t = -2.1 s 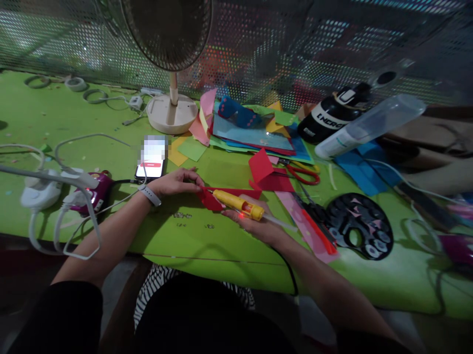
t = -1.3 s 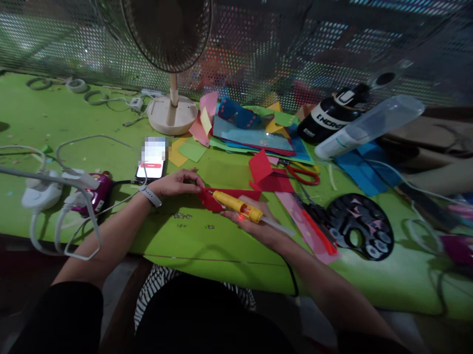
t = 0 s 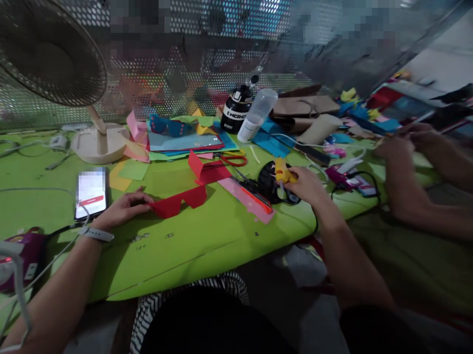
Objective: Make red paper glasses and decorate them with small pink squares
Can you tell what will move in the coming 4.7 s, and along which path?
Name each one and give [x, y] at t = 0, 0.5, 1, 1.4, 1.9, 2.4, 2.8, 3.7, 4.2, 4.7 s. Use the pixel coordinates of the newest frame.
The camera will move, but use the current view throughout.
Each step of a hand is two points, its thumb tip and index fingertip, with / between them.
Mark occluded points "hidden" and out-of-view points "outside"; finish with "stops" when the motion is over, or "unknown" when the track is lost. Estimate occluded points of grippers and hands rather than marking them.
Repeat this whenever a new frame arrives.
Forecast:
yellow glue gun: [282, 173] [273, 174] [275, 175] stops
metal tweezers: [214, 164] [214, 164] [214, 164] [214, 164] [214, 164] [208, 160] [250, 153] [245, 201] [262, 198] [279, 204]
orange and black utility knife: [255, 198] [255, 198] [255, 198] [254, 196] [234, 194] stops
right hand: [280, 182]/[283, 175] [278, 180]/[278, 173] [258, 178]/[256, 177] [245, 188]/[243, 177] [244, 170]/[240, 169] [214, 165]/[213, 163] [250, 150]/[243, 147] [232, 207]/[230, 204] [243, 201]/[242, 200] [265, 202]/[263, 202]

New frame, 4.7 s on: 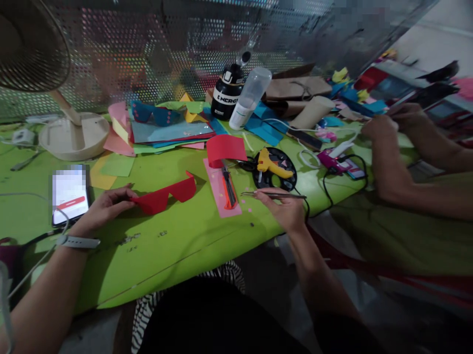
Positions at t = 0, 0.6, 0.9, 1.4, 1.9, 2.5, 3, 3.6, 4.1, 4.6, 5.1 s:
red paper glasses: [166, 194] [167, 194] [168, 193] [168, 193] [167, 193] [158, 184] stops
metal tweezers: [275, 196] [278, 203] [279, 202] [278, 201] [243, 199] [198, 162] [255, 203] [190, 173] [238, 159] [243, 153] [243, 155]
orange and black utility knife: [228, 187] [228, 187] [228, 187] [228, 187] [226, 185] [189, 159] [192, 165] [178, 160] stops
right hand: [259, 193]/[256, 193] [262, 201]/[261, 201] [263, 201]/[262, 201] [263, 201]/[261, 202] [231, 193]/[227, 185] [202, 170]/[193, 157] [248, 195]/[248, 190] [186, 166]/[186, 164] [225, 156]/[221, 163] [225, 155]/[224, 157] [230, 156]/[230, 158]

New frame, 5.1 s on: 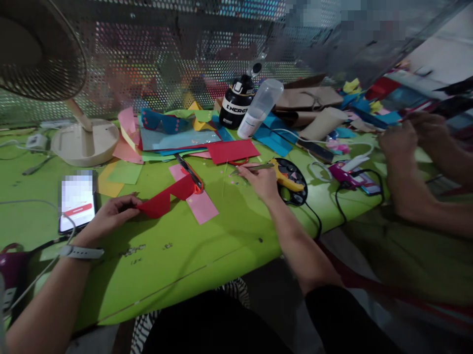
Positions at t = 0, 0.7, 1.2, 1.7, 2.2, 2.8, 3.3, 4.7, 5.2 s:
red paper glasses: [167, 195] [168, 195] [167, 197] [154, 206] [156, 207] [155, 200] [154, 202] [161, 213] [162, 213]
metal tweezers: [254, 167] [256, 168] [226, 173] [172, 187] [171, 191] [174, 191] [173, 192] [172, 189] [171, 186]
small pink square: hidden [232, 175] [198, 192] [149, 218] [146, 222] [148, 218] [148, 219] [144, 217] [144, 217]
left hand: [143, 210]/[143, 210] [144, 211]/[143, 210] [141, 212]/[141, 208] [143, 219]/[142, 215] [148, 223]/[143, 220] [146, 221]/[145, 217] [146, 223]/[145, 219] [149, 231]/[143, 229] [149, 233]/[146, 228]
right hand: [240, 167]/[239, 168] [240, 167]/[239, 170] [211, 174]/[216, 173] [155, 196]/[167, 189] [155, 198]/[164, 193] [161, 195]/[170, 193] [159, 197]/[169, 194] [158, 193]/[166, 189] [155, 193]/[163, 187]

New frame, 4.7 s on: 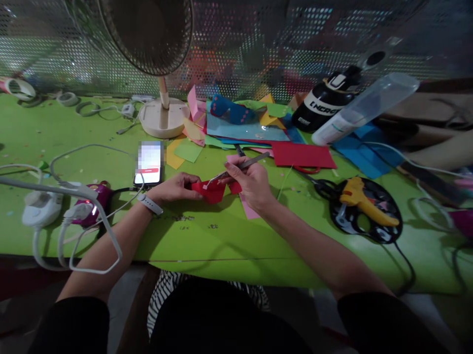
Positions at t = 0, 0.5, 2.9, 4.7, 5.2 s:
yellow glue gun: [365, 201] [365, 201] [365, 201] [356, 195] [360, 196]
metal tweezers: [239, 167] [239, 164] [265, 158] [255, 237] [255, 237]
left hand: [205, 200]/[198, 196] [205, 202]/[200, 197] [199, 185]/[197, 189] [200, 192]/[200, 174] [203, 195]/[198, 190]
right hand: [226, 167]/[230, 167] [224, 166]/[227, 164] [248, 153]/[250, 157] [358, 207]/[364, 196] [354, 203]/[363, 197]

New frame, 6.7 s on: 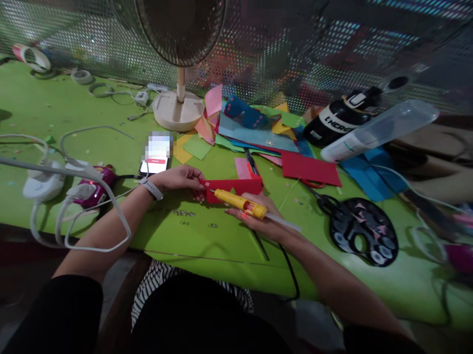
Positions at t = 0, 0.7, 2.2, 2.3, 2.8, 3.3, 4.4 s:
red paper glasses: [231, 188] [232, 188] [232, 188] [233, 189] [235, 183] [235, 172] [234, 171]
yellow glue gun: [241, 204] [240, 204] [236, 209] [234, 211] [334, 207] [367, 216] [371, 228]
metal tweezers: [260, 245] [260, 245] [260, 245] [260, 245] [260, 245] [260, 245] [396, 218]
small pink square: [207, 185] [207, 185] [208, 186] [208, 186] [209, 181] [208, 172] [208, 172]
left hand: [207, 189]/[206, 190] [207, 190]/[206, 191] [207, 191]/[206, 191] [207, 191]/[206, 191] [208, 187]/[205, 186] [208, 178]/[205, 177] [208, 177]/[205, 177]
right hand: [229, 213]/[243, 215] [228, 213]/[245, 215] [229, 216]/[239, 216] [230, 216]/[237, 217] [325, 215]/[338, 211] [353, 222]/[355, 224] [333, 210]/[320, 210]

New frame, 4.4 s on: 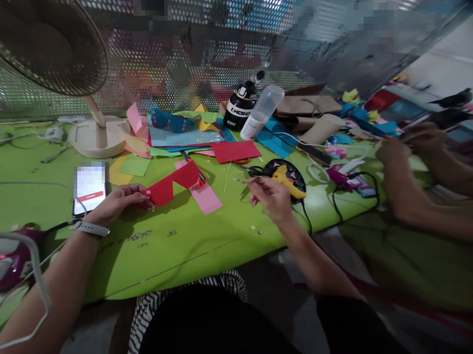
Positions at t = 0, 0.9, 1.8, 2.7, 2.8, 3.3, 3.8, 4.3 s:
red paper glasses: [172, 183] [173, 182] [174, 182] [171, 198] stops
metal tweezers: [255, 182] [265, 164] [264, 172] [177, 200] [175, 201] [172, 204] stops
small pink square: [148, 193] [149, 192] [150, 192] [151, 202] stops
small pink square: hidden hidden [238, 177] [157, 207] [159, 207] [154, 210] stops
left hand: [149, 198]/[148, 198] [150, 197]/[149, 197] [151, 198]/[148, 198] [154, 206]/[154, 207] [154, 207]/[155, 207] stops
right hand: [248, 185]/[244, 187] [248, 165]/[246, 168] [247, 172]/[244, 176] [175, 205]/[170, 206] [173, 206]/[168, 207] [169, 208]/[164, 209] stops

